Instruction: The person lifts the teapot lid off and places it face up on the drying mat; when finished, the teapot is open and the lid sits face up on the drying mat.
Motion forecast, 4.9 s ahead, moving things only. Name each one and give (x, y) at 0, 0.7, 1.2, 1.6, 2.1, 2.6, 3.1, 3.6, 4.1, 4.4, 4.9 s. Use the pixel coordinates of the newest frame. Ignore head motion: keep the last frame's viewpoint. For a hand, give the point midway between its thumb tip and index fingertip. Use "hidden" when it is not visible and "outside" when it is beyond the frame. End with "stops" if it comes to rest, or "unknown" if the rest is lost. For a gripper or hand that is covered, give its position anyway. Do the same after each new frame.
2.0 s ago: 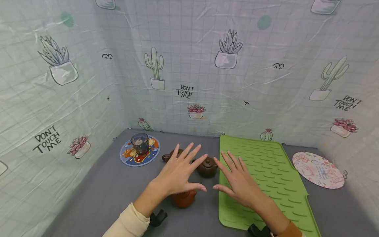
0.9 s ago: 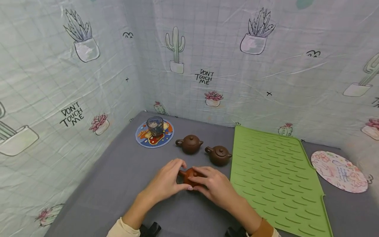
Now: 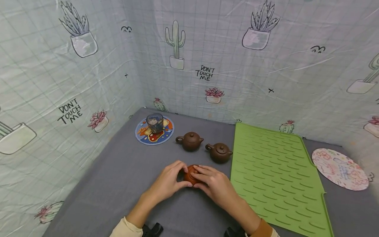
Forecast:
red-orange clay teapot lid: (193, 171) (208, 165) (241, 172) (249, 176) (244, 186) (241, 192) (241, 191) stops
right hand: (191, 181) (208, 169) (237, 174) (246, 178) (241, 187) (238, 195) (238, 193) (238, 191) (238, 191) (237, 192) (237, 188)

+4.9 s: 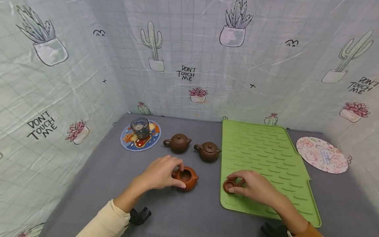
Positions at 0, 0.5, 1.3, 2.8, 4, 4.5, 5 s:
small dark brown teapot lid: (209, 147) (209, 147) (209, 146) (210, 146) (220, 139) (227, 141) (232, 146)
left hand: (182, 180) (201, 154) (203, 152) (205, 153) stops
right hand: (227, 186) (219, 158) (208, 155) (211, 150) (222, 140) (227, 145) (232, 150)

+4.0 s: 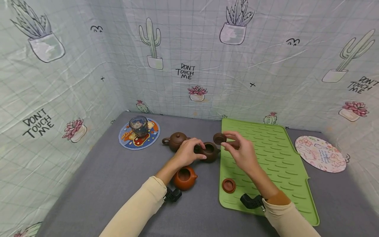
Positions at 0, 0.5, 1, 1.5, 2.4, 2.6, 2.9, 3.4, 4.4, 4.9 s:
small dark brown teapot lid: (220, 138) (226, 140) (232, 145) (231, 157) (229, 164) stops
right hand: (221, 139) (226, 144) (232, 149) (230, 161) (229, 167) (229, 167) (229, 166) stops

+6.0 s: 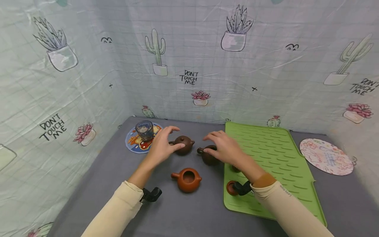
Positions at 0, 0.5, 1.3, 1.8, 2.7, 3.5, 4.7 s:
wide brown teapot lid: (183, 140) (183, 140) (182, 140) (181, 140) (181, 139) (183, 139) (190, 134)
left hand: (181, 138) (176, 144) (177, 145) (177, 145) (177, 144) (178, 147) (178, 147)
right hand: (203, 146) (184, 148) (179, 146) (180, 147) (181, 144) (181, 140) (191, 136)

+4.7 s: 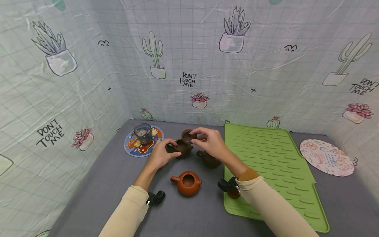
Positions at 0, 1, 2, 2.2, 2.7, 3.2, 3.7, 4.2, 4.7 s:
wide brown teapot lid: (189, 136) (208, 128) (234, 138) (236, 141) (235, 149) stops
right hand: (190, 138) (210, 131) (236, 141) (236, 143) (235, 151) stops

